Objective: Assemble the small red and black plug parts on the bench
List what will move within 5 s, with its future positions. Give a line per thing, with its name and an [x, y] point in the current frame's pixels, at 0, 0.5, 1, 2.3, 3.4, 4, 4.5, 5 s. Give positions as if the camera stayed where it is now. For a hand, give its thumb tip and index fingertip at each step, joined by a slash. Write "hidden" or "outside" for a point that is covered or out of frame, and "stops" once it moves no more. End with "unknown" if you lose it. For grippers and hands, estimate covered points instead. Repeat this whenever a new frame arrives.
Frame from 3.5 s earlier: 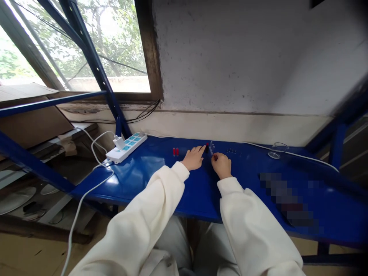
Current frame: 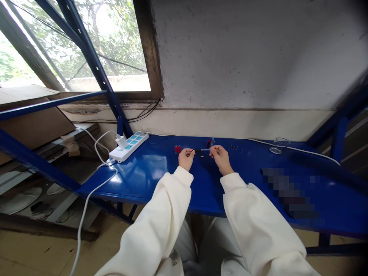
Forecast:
black plug with clear tip: [201, 150] [206, 150] [205, 153] [184, 149] stops
left hand: [194, 151]/[193, 151] [204, 156]/[203, 146] [202, 153]/[201, 151] [182, 147]/[183, 146] [182, 147]/[183, 145] [202, 147]/[207, 140] [207, 151]/[210, 142] [205, 149]/[205, 148]
right hand: [211, 148]/[211, 150] [213, 147]/[213, 149] [210, 148]/[209, 149] [210, 151]/[206, 151] [211, 150]/[207, 150] [224, 147]/[222, 146] [217, 152]/[215, 149] [210, 153]/[210, 149]

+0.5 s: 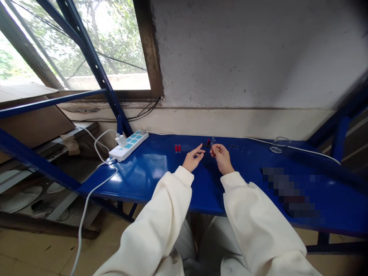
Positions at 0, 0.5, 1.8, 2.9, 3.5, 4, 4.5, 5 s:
black plug with clear tip: [206, 149] [205, 152] [184, 148] stops
left hand: [204, 155]/[203, 145] [202, 152]/[201, 150] [183, 146]/[183, 145] [183, 146]/[183, 144] [203, 146]/[207, 139] [207, 150]/[211, 141] [205, 148]/[205, 147] [200, 153]/[198, 152]
right hand: [213, 146]/[214, 148] [211, 147]/[209, 148] [210, 150]/[206, 150] [212, 149]/[208, 149] [224, 146]/[222, 145] [217, 151]/[215, 149] [210, 152]/[210, 148] [208, 151]/[210, 146]

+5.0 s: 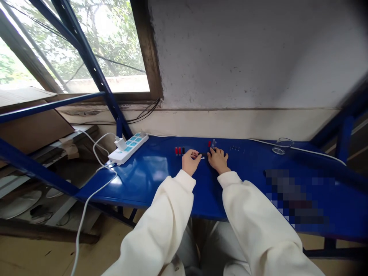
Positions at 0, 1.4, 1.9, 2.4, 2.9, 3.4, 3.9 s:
black plug with clear tip: [210, 151] [205, 151] [209, 151] [206, 153] [206, 154] [201, 146] [190, 150]
left hand: [201, 155]/[199, 154] [198, 152]/[196, 151] [207, 159]/[206, 148] [204, 153]/[202, 151] [205, 155]/[204, 153] [203, 148]/[204, 147] [190, 149]/[190, 147]
right hand: [209, 153]/[210, 148] [214, 146]/[214, 149] [216, 146]/[216, 149] [212, 150]/[209, 149] [213, 154]/[208, 149] stops

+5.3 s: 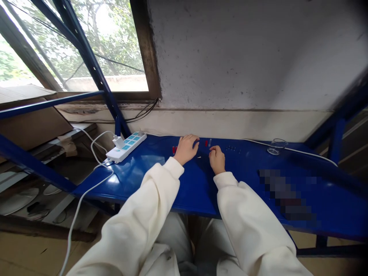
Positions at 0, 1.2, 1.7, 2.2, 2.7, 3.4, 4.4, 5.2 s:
red plug with clear tip: [206, 143] [208, 144] [203, 153] [201, 154] [198, 151] [199, 151] [202, 151] [199, 149]
left hand: [198, 143]/[199, 141] [199, 156]/[200, 150] [198, 156]/[202, 148] [197, 155]/[200, 152] [194, 151]/[194, 150] [195, 151]/[194, 151] [197, 154]/[199, 148] [184, 146]/[186, 146]
right hand: [214, 151]/[210, 149] [205, 145]/[207, 146] [202, 154]/[204, 156] [200, 156]/[201, 158] [204, 153]/[202, 151] [204, 154]/[202, 151] [205, 154]/[203, 151] [196, 152]/[198, 153]

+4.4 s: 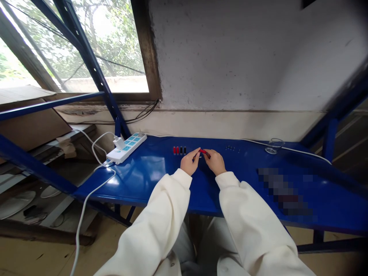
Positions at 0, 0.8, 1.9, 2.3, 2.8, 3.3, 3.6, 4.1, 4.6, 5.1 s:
red plug with clear tip: [203, 151] [199, 148] [190, 149] [190, 149] [190, 149] [190, 149] [190, 149] [190, 149] [190, 150] [198, 151]
left hand: [198, 153]/[199, 148] [185, 146]/[186, 146] [192, 152]/[193, 157] [189, 151]/[191, 157] [190, 150]/[191, 156] [190, 150]/[192, 156] [189, 150]/[191, 156] [181, 148]/[184, 152] [183, 147]/[187, 152] [200, 153]/[200, 149]
right hand: [205, 154]/[203, 150] [196, 152]/[198, 153] [207, 153]/[207, 151] [208, 154]/[205, 153] [208, 155]/[205, 154] [208, 155]/[205, 154] [208, 156]/[205, 154] [195, 156]/[195, 154] [189, 154]/[191, 154] [203, 154]/[200, 150]

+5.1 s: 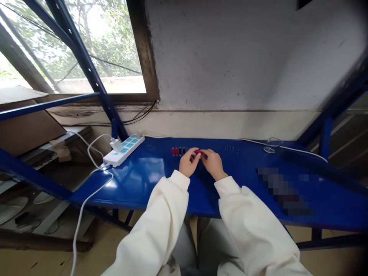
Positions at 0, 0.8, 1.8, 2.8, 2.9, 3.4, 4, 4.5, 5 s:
red plug with clear tip: [198, 152] [198, 152] [200, 155] [196, 157] [195, 157] [197, 156] [211, 146] stops
left hand: [199, 154]/[199, 149] [196, 154]/[196, 149] [196, 153]/[196, 160] [195, 151]/[195, 156] [196, 152]/[195, 155] [193, 151]/[194, 153] [198, 157]/[200, 160] [190, 156]/[189, 153] [189, 155]/[184, 145]
right hand: [203, 154]/[199, 151] [204, 154]/[200, 148] [206, 150]/[203, 149] [198, 156]/[195, 157] [198, 156]/[196, 158] [197, 159]/[198, 160] [210, 149]/[212, 150] [212, 150]/[212, 151] [212, 150]/[213, 152]

